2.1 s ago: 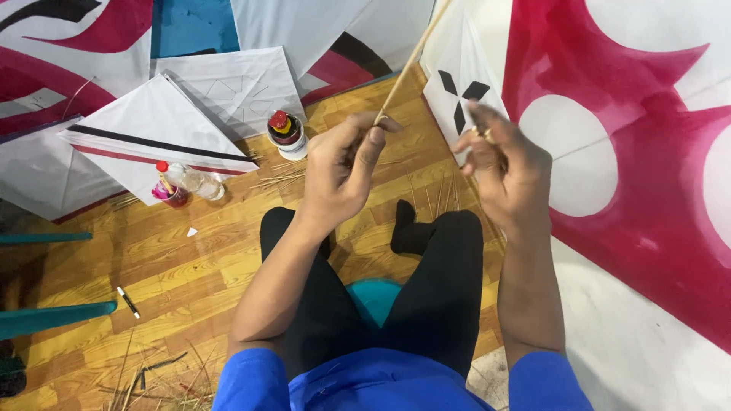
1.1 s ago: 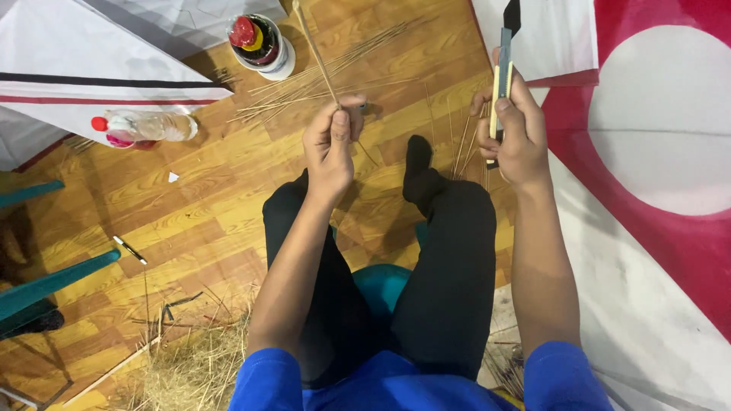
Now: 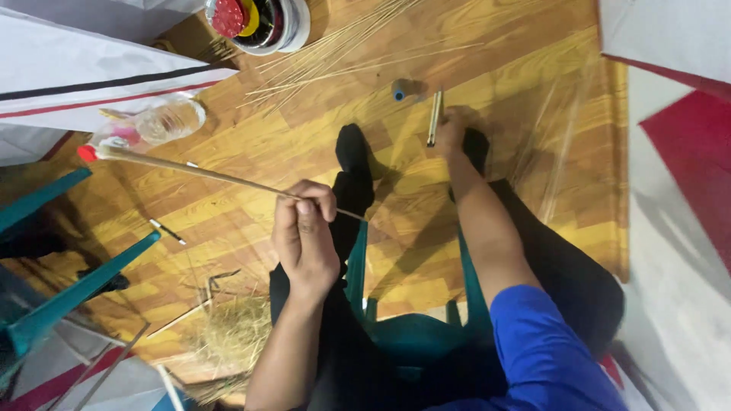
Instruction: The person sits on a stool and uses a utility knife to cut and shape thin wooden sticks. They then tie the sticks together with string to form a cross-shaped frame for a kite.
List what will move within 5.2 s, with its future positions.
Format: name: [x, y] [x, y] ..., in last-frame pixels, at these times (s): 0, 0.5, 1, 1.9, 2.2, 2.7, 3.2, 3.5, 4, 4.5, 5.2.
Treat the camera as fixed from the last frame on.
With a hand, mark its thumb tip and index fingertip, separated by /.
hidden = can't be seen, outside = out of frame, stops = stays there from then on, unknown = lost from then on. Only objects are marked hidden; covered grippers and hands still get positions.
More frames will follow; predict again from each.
shorter bamboo stick (kite spine): [257, 186] [282, 176] [325, 168] outside outside outside outside outside outside outside outside
pale yellow utility knife: [435, 119] [421, 116] stops
left hand: [298, 200]/[326, 187] [317, 191]/[344, 180] [334, 184]/[363, 176] outside outside outside outside outside outside outside unknown
right hand: [438, 119]/[439, 115] [494, 149]/[497, 152] [497, 147]/[494, 146] outside unknown

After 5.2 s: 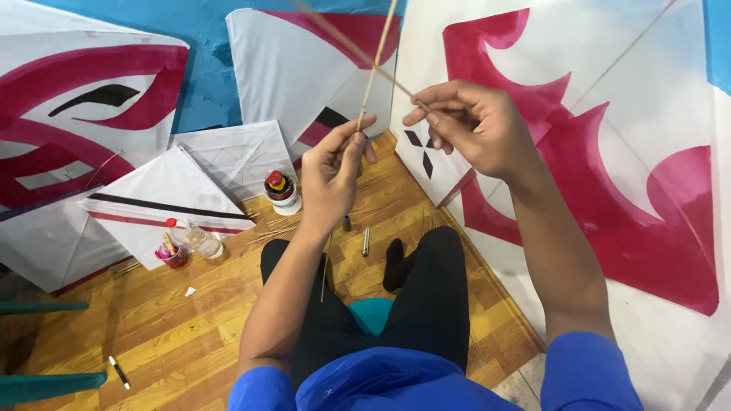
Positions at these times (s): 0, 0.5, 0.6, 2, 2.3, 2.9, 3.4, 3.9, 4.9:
shorter bamboo stick (kite spine): [360, 126] [375, 130] [374, 131] [365, 145] [361, 144] [359, 147] [348, 134] [337, 131] [337, 129]
longer bamboo stick (kite cross spar): [400, 88] [341, 120] [341, 122] [337, 143] [336, 145] [339, 152] [332, 136] [324, 132] [322, 112]
left hand: [361, 137]/[373, 119] [373, 142]/[383, 127] [372, 143]/[382, 126] [365, 146]/[370, 146] [360, 147]/[365, 142] [357, 148]/[361, 149] [347, 131]/[356, 134] [337, 129]/[344, 133] [332, 108]/[338, 107]
right hand: [429, 118]/[415, 102] [395, 129]/[392, 127] [394, 131]/[391, 128] [389, 149]/[378, 152] [389, 153]/[374, 154] [382, 159]/[377, 162] [414, 169]/[411, 162] [420, 150]/[401, 139] [352, 245]/[338, 234]

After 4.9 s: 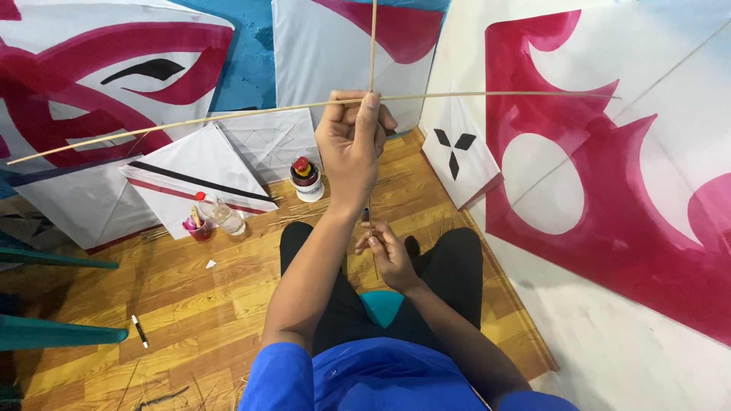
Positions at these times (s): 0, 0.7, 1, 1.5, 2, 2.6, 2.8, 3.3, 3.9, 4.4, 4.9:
shorter bamboo stick (kite spine): [371, 120] [397, 118] [405, 108] [416, 104] [410, 105] [390, 124] [390, 123] [376, 133] [410, 160] [409, 165] [411, 167]
longer bamboo stick (kite cross spar): [360, 100] [388, 41] [411, 31] [431, 19] [427, 20] [397, 59] [393, 64] [375, 109] [391, 161] [390, 168] [391, 169]
left hand: [371, 97]/[376, 97] [352, 161]/[352, 144] [336, 229]/[339, 230] [351, 254]/[352, 250] [346, 245]/[349, 242] [395, 101]/[392, 78] [394, 94]/[394, 75] [377, 110]/[387, 109] [407, 165]/[410, 162] [407, 171]/[412, 168] [408, 173]/[414, 168]
right hand: [372, 237]/[359, 224] [393, 210]/[379, 202] [398, 200]/[388, 191] [401, 196]/[391, 187] [397, 200]/[387, 189] [382, 225]/[370, 217] [379, 229]/[367, 221] [414, 242]/[416, 228] [427, 171]/[420, 166] [432, 174]/[415, 172] [437, 175]/[415, 173]

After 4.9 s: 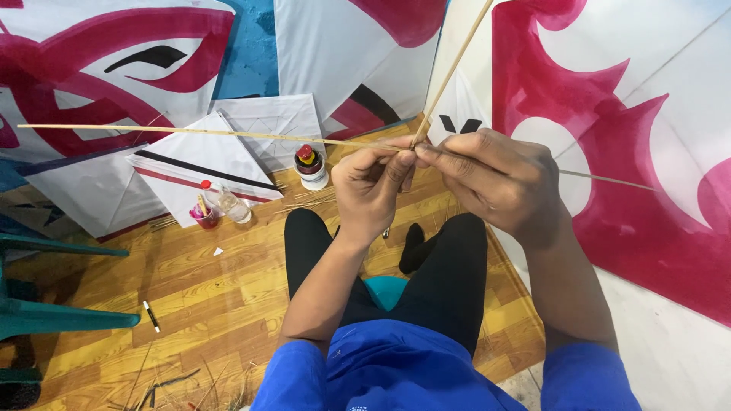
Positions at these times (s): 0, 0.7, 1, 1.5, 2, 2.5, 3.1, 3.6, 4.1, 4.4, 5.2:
shorter bamboo stick (kite spine): [413, 144] [413, 151] [414, 153] [413, 144] [391, 135] [374, 109] [377, 99] [369, 118] [362, 133] [362, 137] [354, 141]
longer bamboo stick (kite cross spar): [394, 146] [395, 151] [398, 154] [399, 146] [383, 128] [372, 68] [390, 49] hidden hidden hidden [343, 22]
left hand: [411, 150]/[417, 145] [416, 159]/[416, 141] [415, 159]/[416, 147] [417, 149]/[418, 140] [395, 136]/[396, 121] [378, 78]/[387, 78] [380, 56]/[392, 61] unknown
right hand: [441, 151]/[418, 149] [438, 155]/[426, 157] [442, 155]/[427, 159] [440, 150]/[429, 147] [458, 157]/[456, 135] [373, 236]/[375, 210] [368, 244]/[357, 235] [368, 278]/[354, 263] [387, 304]/[376, 310] [389, 303]/[380, 312] [384, 304]/[374, 311]

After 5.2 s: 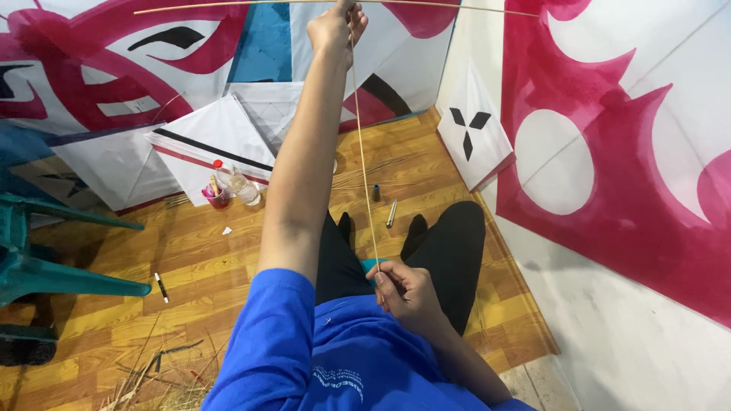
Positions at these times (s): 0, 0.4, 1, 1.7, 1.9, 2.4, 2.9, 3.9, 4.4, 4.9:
shorter bamboo stick (kite spine): [359, 120] [355, 123] [350, 88] [444, 183] [441, 195] [437, 199] [435, 186] [417, 149] hidden hidden
longer bamboo stick (kite cross spar): [352, 1] hidden hidden [429, 184] [426, 197] [424, 202] [424, 189] [409, 152] [395, 83] [316, 95]
left hand: outside/[354, 4] outside/[352, 6] outside [440, 188]/[439, 174] [435, 206]/[437, 188] [432, 210]/[434, 192] [432, 198]/[434, 181] [418, 154]/[415, 157] [380, 80]/[382, 92] [351, 93]/[351, 88]
right hand: [377, 275]/[367, 282] [373, 276]/[365, 284] [373, 263]/[378, 249] [455, 191]/[453, 181] [449, 205]/[459, 192] [452, 208]/[448, 198] [451, 193]/[447, 186] [441, 153]/[447, 121] [508, 120]/[510, 103] [447, 156]/[442, 156]

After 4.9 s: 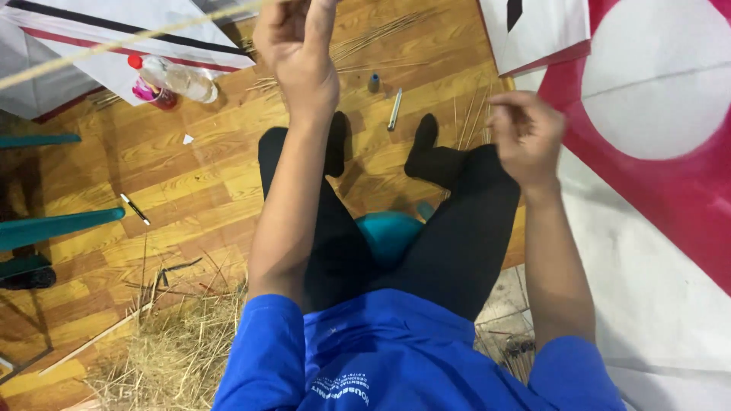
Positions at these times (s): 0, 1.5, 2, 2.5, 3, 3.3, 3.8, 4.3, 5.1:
longer bamboo stick (kite cross spar): [246, 8] outside outside outside outside outside outside outside outside
right hand: [499, 105]/[490, 103] [386, 88]/[374, 79] [376, 91]/[375, 93] [376, 76]/[359, 73] [366, 84]/[364, 87] [370, 73]/[370, 81] [367, 74]/[373, 80] [369, 72]/[377, 78] [387, 28]/[392, 28]

